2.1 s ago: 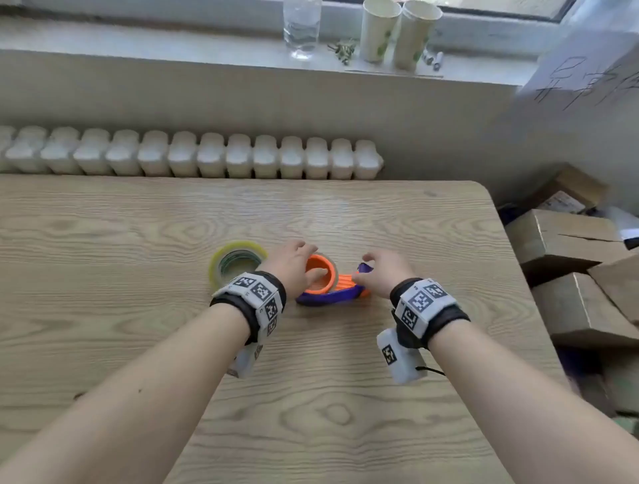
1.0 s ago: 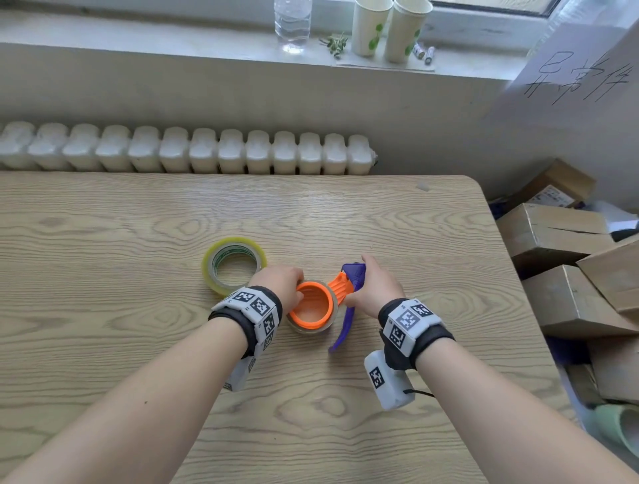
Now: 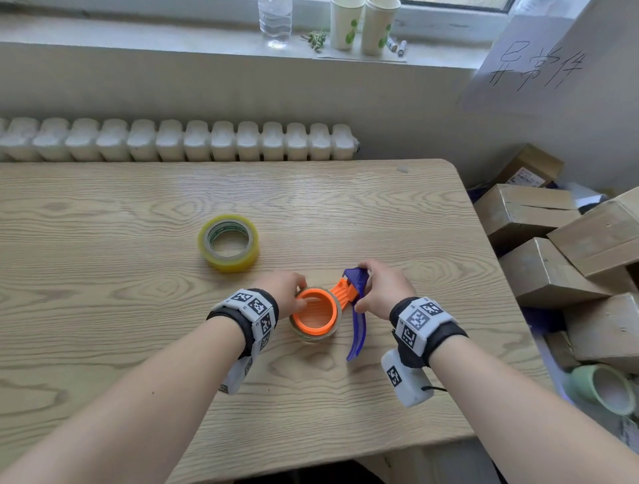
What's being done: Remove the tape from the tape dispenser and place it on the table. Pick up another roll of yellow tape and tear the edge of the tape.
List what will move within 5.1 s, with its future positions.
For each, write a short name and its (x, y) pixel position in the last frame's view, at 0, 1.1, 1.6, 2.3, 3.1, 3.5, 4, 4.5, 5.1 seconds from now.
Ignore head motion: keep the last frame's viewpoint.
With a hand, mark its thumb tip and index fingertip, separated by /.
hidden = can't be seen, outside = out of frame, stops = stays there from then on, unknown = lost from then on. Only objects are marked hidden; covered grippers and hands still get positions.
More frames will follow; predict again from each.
thin, nearly empty clear tape roll: (316, 314) (315, 316) (314, 309) (386, 242) (407, 257) stops
yellow tape roll: (229, 242) (229, 242) (229, 242) (229, 242) (229, 242) (229, 242) (234, 241) (248, 235) (261, 209)
left hand: (306, 301)/(304, 288) (299, 339)/(304, 295) (298, 331)/(300, 289) (369, 256)/(372, 219) (384, 233)/(386, 215) (302, 215)/(305, 201) (242, 267)/(237, 246) (242, 242)/(240, 236) (270, 202)/(261, 202)
right hand: (356, 309)/(356, 268) (333, 331)/(324, 294) (334, 326)/(326, 284) (405, 247)/(398, 218) (414, 229)/(406, 219) (328, 220)/(318, 215) (277, 242)/(270, 239) (289, 233)/(279, 219) (306, 199)/(280, 183)

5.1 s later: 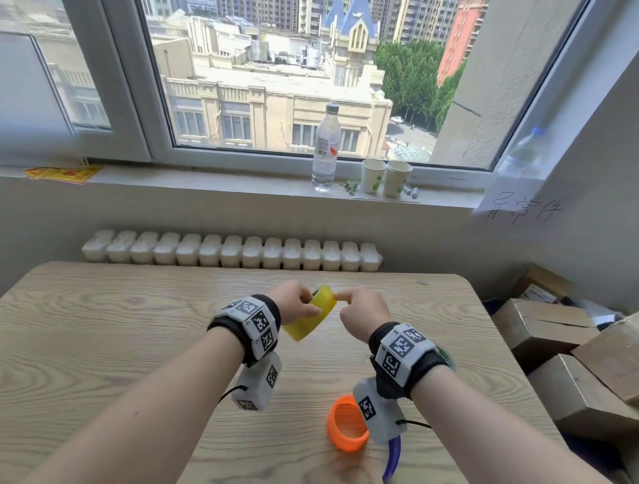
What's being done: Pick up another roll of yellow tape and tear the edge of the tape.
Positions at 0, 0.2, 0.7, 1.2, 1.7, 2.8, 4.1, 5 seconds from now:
yellow tape roll: (310, 313) (314, 313) (338, 315) (339, 311) (335, 304) (350, 295) (338, 291) (332, 293)
left hand: (321, 309)/(311, 308) (323, 310)/(314, 311) (343, 311)/(344, 311) (343, 312)/(345, 309) (335, 314)/(338, 305) (359, 291)/(350, 292) (358, 278)/(344, 282) (355, 283)/(340, 286)
right hand: (352, 309)/(330, 294) (358, 310)/(333, 293) (361, 316)/(356, 312) (382, 306)/(358, 300) (381, 300)/(356, 289) (365, 298)/(366, 280) (378, 276)/(358, 266) (372, 279)/(355, 276)

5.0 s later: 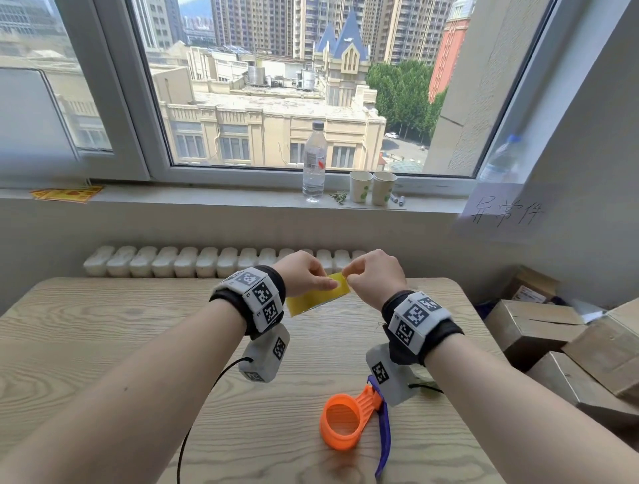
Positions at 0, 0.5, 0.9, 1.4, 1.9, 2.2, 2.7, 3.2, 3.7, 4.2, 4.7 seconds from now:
yellow tape roll: (318, 293) (319, 295) (318, 299) (319, 300) (315, 292) (316, 287) (327, 259) (326, 254) (328, 250) (331, 243) (353, 263)
left hand: (338, 282)/(325, 285) (339, 287)/(327, 288) (334, 286)/(324, 288) (329, 281)/(321, 286) (327, 273)/(315, 278) (330, 276)/(320, 279) (341, 269)/(331, 257) (342, 272)/(330, 253) (346, 268)/(333, 249) (348, 264)/(333, 245) (324, 269)/(318, 232)
right hand: (353, 277)/(338, 275) (350, 277)/(343, 279) (347, 282)/(343, 285) (357, 275)/(352, 278) (357, 281)/(340, 275) (342, 277)/(341, 274) (345, 254)/(348, 250) (346, 248)/(349, 242) (349, 244)/(351, 236) (351, 238)/(356, 228) (358, 239)/(357, 246)

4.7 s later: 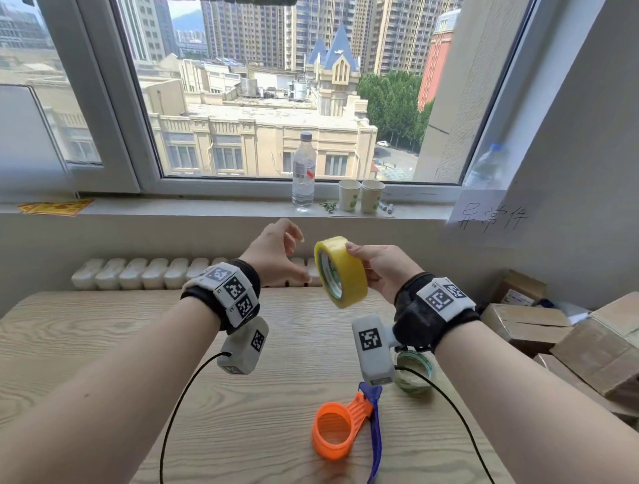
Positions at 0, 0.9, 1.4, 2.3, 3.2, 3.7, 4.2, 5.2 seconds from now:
yellow tape roll: (339, 271) (322, 286) (322, 291) (321, 293) (311, 289) (310, 289) (312, 286) (297, 297)
left hand: (311, 277)/(304, 241) (298, 263)/(314, 257) (299, 269)/(313, 263) (304, 271)/(307, 263) (304, 281)/(292, 267) (299, 281)/(297, 269) (298, 281)/(300, 265) (272, 288)/(287, 284)
right hand: (343, 247)/(343, 254) (332, 271)/(322, 266) (331, 271)/(323, 268) (322, 282)/(318, 271) (317, 270)/(335, 277) (331, 270)/(337, 280) (331, 264)/(336, 275) (353, 257)/(351, 249)

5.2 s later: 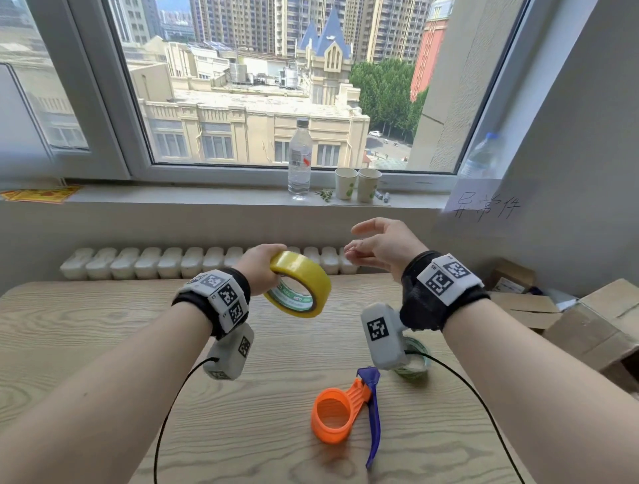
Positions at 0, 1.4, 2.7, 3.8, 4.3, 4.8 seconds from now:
yellow tape roll: (298, 284) (308, 287) (303, 289) (312, 286) (315, 287) (317, 287)
left hand: (272, 276)/(288, 271) (283, 274)/(303, 265) (279, 271)/(293, 272) (290, 269)/(301, 268) (291, 269)/(305, 266) (294, 268)/(309, 267)
right hand: (355, 244)/(353, 235) (325, 261)/(316, 258) (307, 263)/(315, 273) (324, 272)/(316, 264) stops

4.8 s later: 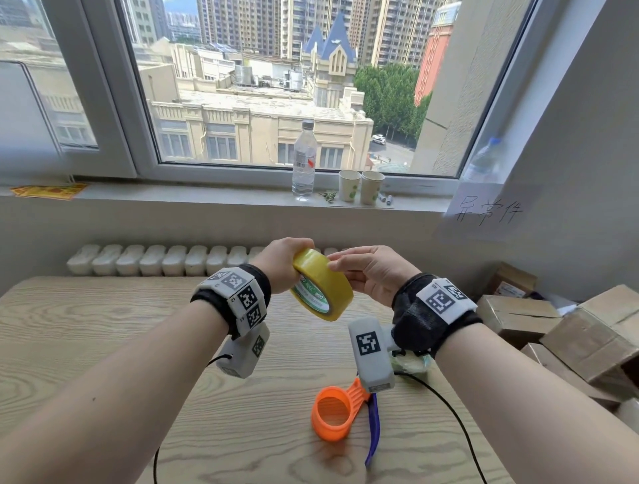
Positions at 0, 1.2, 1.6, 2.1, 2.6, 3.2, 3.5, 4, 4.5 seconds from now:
yellow tape roll: (321, 284) (310, 284) (311, 277) (313, 274) (314, 279) (307, 271) (306, 269) (307, 265) (306, 272)
left hand: (297, 266)/(312, 265) (283, 271)/(303, 265) (287, 277)/(298, 262) (288, 270)/(300, 259) (291, 282)/(304, 265) (286, 272)/(297, 264) (286, 271)/(297, 260) stops
right hand: (328, 268)/(325, 263) (347, 263)/(343, 253) (339, 263)/(341, 253) (324, 261)/(328, 243) (328, 284)/(317, 263) (314, 256)/(319, 253) (310, 252)/(314, 240) (312, 254)/(313, 237) (312, 260)/(311, 244)

